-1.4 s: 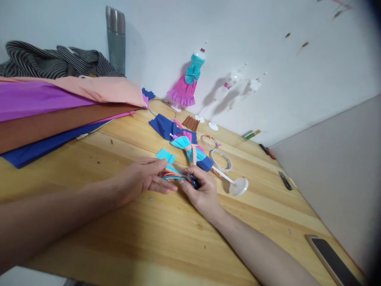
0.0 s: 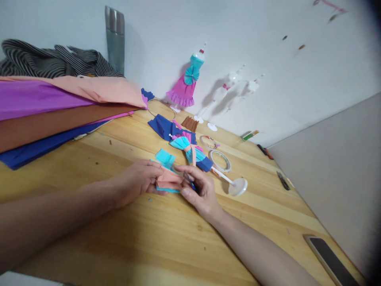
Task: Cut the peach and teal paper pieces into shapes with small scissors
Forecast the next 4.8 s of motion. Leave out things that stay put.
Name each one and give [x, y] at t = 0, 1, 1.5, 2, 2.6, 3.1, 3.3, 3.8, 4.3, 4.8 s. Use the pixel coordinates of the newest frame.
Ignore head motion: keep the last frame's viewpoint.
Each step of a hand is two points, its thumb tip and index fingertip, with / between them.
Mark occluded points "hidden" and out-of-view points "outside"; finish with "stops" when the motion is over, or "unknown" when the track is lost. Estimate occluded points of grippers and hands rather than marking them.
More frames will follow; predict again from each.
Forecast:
small blue-handled scissors: [190, 183] [190, 173] [189, 175] [188, 183] [183, 185] [188, 172] [184, 179] [187, 178] stops
folded teal and peach paper: [170, 183] [170, 186] [169, 187] [169, 188] [167, 187] [174, 188] [174, 191] [171, 184] [171, 185] [174, 179]
teal and peach paper stack: [168, 172] [164, 169] [165, 171] [166, 172] [163, 173] [160, 166] stops
left hand: [175, 178]/[176, 180] [173, 176]/[175, 179] [171, 177]/[169, 181] [172, 176]/[164, 175] [177, 172]/[173, 181] [171, 184]/[168, 194] [171, 185]/[172, 196] [169, 179]/[169, 177] [169, 183]/[156, 196] [174, 180]/[167, 192]
right hand: [179, 188]/[174, 171] [185, 177]/[179, 179] [182, 179]/[180, 181] [174, 184]/[183, 190] [177, 192]/[179, 193] [183, 175]/[175, 180] [173, 184]/[183, 194] [173, 183]/[182, 191] [178, 180]/[185, 185] [175, 181]/[179, 187]

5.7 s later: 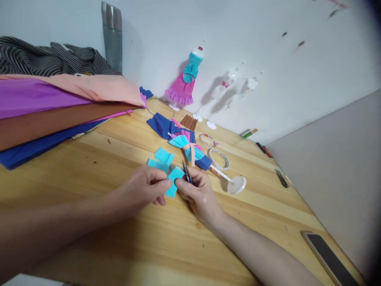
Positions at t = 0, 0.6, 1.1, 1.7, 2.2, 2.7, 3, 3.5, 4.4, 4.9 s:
left hand: [174, 185]/[161, 198] [172, 179]/[158, 187] [173, 182]/[162, 187] [172, 180]/[163, 185] [171, 185]/[159, 187] [172, 177]/[161, 182] [174, 174]/[165, 180] [167, 186]/[164, 187] [174, 181]/[164, 187] [175, 181]/[163, 184]
right hand: [175, 180]/[183, 187] [174, 179]/[181, 186] [175, 178]/[184, 188] [173, 179]/[186, 188] [170, 182]/[181, 190] [171, 185]/[179, 190] [171, 182]/[181, 190] [170, 180]/[184, 189] [178, 177]/[178, 184] [178, 179]/[177, 183]

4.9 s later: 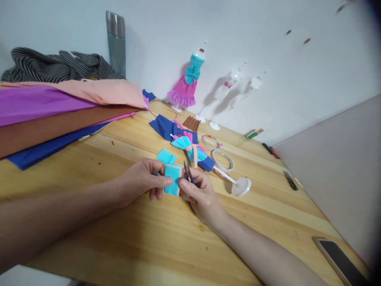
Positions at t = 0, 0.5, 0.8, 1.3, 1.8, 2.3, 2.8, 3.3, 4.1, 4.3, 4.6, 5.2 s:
small blue-handled scissors: [188, 173] [195, 174] [191, 175] [192, 185] [191, 188] [191, 179] [190, 186] [192, 180] [188, 176] [194, 173] [196, 173] [197, 184]
left hand: [177, 182]/[166, 185] [174, 188]/[163, 188] [176, 186]/[166, 188] [171, 187]/[167, 193] [178, 185]/[166, 194] [176, 185]/[165, 192] [172, 191]/[163, 194] [174, 190]/[164, 193] [172, 181]/[168, 181] [174, 177]/[168, 176] [174, 175]/[171, 170] [173, 178]/[172, 177]
right hand: [180, 180]/[179, 184] [180, 179]/[184, 184] [177, 185]/[183, 182] [178, 183]/[184, 187] [178, 184]/[178, 183] [177, 180]/[181, 181] [178, 186]/[177, 184] [179, 182]/[181, 183] [175, 179]/[180, 184] [178, 177]/[185, 180] [182, 178]/[184, 177] [181, 184]/[179, 184]

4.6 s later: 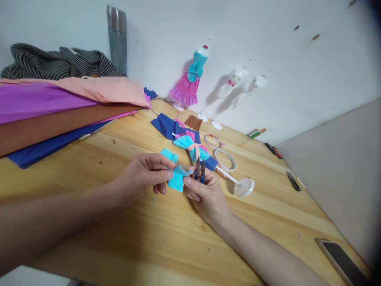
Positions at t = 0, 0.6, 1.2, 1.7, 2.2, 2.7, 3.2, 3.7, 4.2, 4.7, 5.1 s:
small blue-handled scissors: [199, 173] [200, 185] [200, 187] [188, 184] [186, 185] [194, 177] [192, 180] [186, 180] stops
folded teal and peach paper: [178, 179] [177, 185] [175, 185] [174, 189] [173, 190] [177, 187] [174, 182] [172, 183] [171, 184] stops
left hand: [177, 175]/[173, 170] [175, 178]/[174, 177] [175, 181]/[168, 190] [176, 186]/[169, 193] [175, 185]/[165, 196] [180, 183]/[170, 191] [177, 182]/[172, 187] [171, 182]/[174, 188] [172, 182]/[172, 192] [171, 182]/[171, 194] [174, 183]/[165, 196]
right hand: [184, 178]/[186, 177] [183, 184]/[181, 184] [184, 183]/[179, 182] [174, 185]/[180, 193] [173, 186]/[180, 193] [181, 178]/[183, 188] [178, 181]/[181, 190] [180, 184]/[182, 192] [178, 185]/[183, 196] [178, 185]/[184, 198] [180, 184]/[188, 198]

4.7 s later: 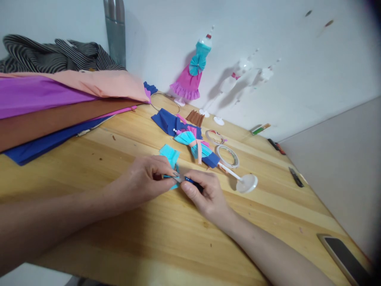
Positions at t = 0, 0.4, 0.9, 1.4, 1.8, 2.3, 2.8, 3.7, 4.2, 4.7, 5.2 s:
small blue-handled scissors: [186, 180] [186, 179] [186, 178] [192, 172] [192, 174] [190, 175] [193, 170] [192, 175] [194, 173] [193, 166] [186, 181]
folded teal and peach paper: [173, 181] [173, 183] [173, 184] [174, 179] [178, 179] [177, 183] [177, 178] [177, 180] [177, 179] [175, 177] [171, 189]
left hand: [173, 178]/[172, 190] [176, 180]/[167, 193] [174, 182]/[165, 194] [177, 180]/[176, 181] [179, 172]/[179, 180] [176, 180]/[181, 177] [175, 177]/[169, 180] [175, 184]/[164, 188] [176, 181]/[164, 187] [178, 177]/[169, 183] [176, 181]/[165, 186]
right hand: [180, 182]/[186, 195] [182, 181]/[190, 195] [181, 180]/[192, 194] [194, 177]/[190, 187] [181, 183]/[187, 188] [183, 187]/[186, 190] [189, 178]/[185, 185] [178, 179]/[190, 188] [180, 175]/[188, 185] [187, 173]/[183, 181] [173, 185]/[184, 191]

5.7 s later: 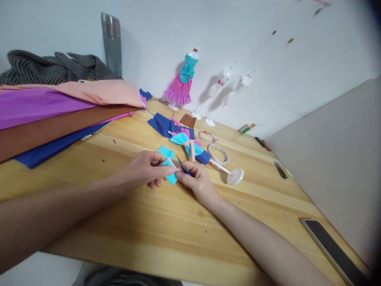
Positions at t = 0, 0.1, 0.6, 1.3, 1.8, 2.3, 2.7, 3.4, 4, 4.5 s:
small blue-handled scissors: [185, 168] [186, 167] [189, 168] [185, 174] [186, 172] [186, 169] [188, 167] [178, 171] stops
folded teal and peach paper: [170, 171] [170, 167] [168, 165] [171, 174] [172, 175] [171, 173] [171, 170] [163, 155] stops
left hand: [176, 172]/[168, 175] [177, 178]/[171, 177] [172, 170]/[168, 175] [174, 181]/[168, 184] [173, 178]/[170, 183] [174, 178]/[169, 178] [177, 180]/[169, 185] [175, 159]/[168, 167] stops
right hand: [174, 172]/[182, 180] [176, 170]/[182, 178] [189, 163]/[179, 171] [174, 176]/[180, 184] [175, 174]/[183, 183] [175, 173]/[182, 182] [179, 172]/[177, 179] [178, 175]/[171, 184] [174, 176]/[176, 185] [173, 175]/[176, 185]

